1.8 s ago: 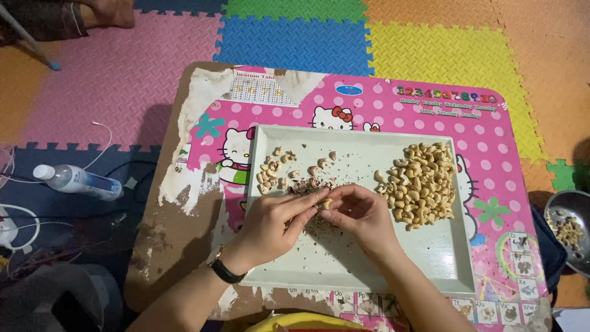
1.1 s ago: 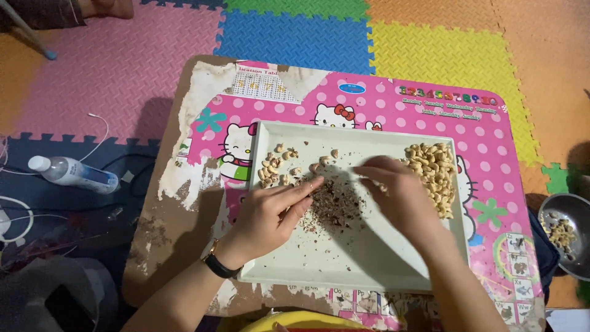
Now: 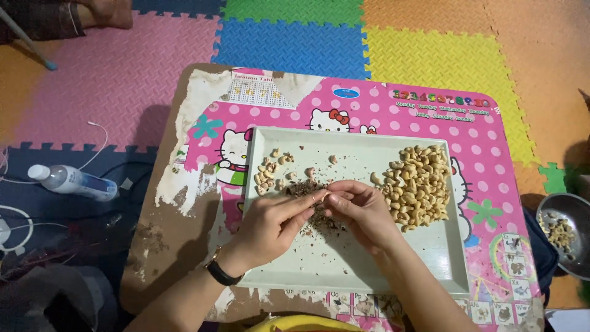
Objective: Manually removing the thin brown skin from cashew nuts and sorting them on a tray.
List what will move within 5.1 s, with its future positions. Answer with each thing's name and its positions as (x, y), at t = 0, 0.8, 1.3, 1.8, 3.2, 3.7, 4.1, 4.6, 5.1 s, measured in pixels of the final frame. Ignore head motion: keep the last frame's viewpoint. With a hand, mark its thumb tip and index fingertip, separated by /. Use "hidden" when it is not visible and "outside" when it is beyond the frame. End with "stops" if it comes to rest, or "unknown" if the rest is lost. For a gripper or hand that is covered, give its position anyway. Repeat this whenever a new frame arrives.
right hand: (334, 199)/(332, 190) (325, 211)/(331, 188) stops

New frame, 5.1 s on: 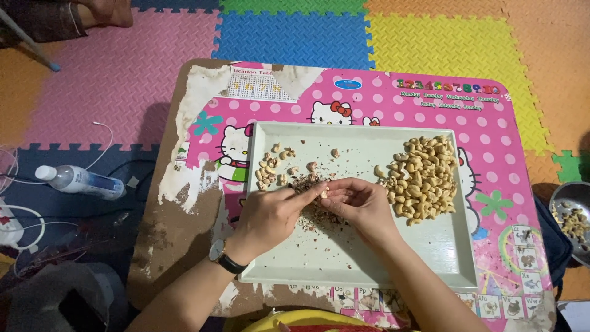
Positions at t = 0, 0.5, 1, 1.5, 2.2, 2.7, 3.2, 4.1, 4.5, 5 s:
left hand: (304, 196)/(322, 185) (307, 198)/(321, 187) (309, 200)/(323, 186) (304, 197)/(317, 190) (307, 199)/(316, 196) (307, 198)/(318, 193) (306, 197)/(318, 189) stops

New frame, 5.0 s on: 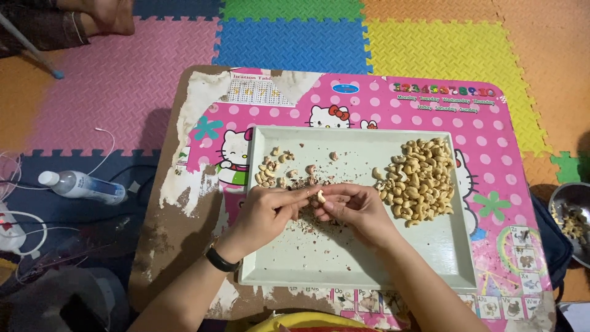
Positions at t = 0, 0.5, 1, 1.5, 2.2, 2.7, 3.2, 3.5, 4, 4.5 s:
right hand: (328, 208)/(322, 194) (327, 206)/(322, 192) (329, 203)/(324, 192) (325, 206)/(323, 193) (322, 207)/(326, 193) (326, 199)/(323, 186) (327, 199)/(326, 186) (327, 198)/(329, 188) (325, 199)/(328, 189) (329, 194)/(329, 187)

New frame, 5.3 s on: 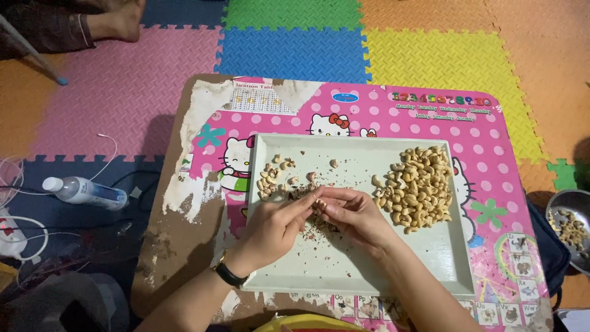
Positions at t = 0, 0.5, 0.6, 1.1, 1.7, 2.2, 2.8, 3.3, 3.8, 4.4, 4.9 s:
right hand: (328, 208)/(321, 192) (325, 215)/(324, 200) (325, 214)/(324, 200) (321, 215)/(323, 201) (319, 215)/(320, 202) (319, 216)/(321, 203) (318, 214)/(325, 199) (317, 215)/(324, 198) (317, 215)/(327, 200) (321, 209)/(325, 199) (329, 207)/(324, 203)

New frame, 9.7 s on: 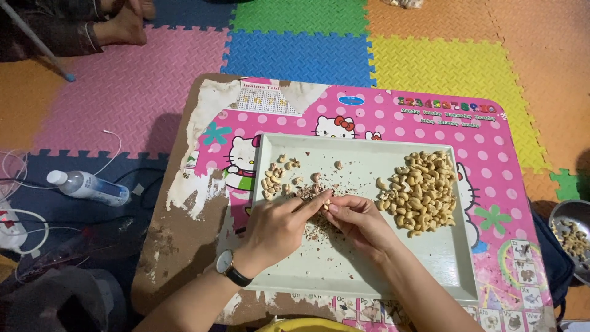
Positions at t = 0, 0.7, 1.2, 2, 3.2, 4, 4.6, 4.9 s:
left hand: (307, 205)/(328, 193) (313, 206)/(329, 185) (315, 209)/(328, 186) (307, 207)/(323, 189) (311, 209)/(327, 194) (314, 209)/(328, 190) (313, 212)/(329, 195) (314, 216)/(331, 202)

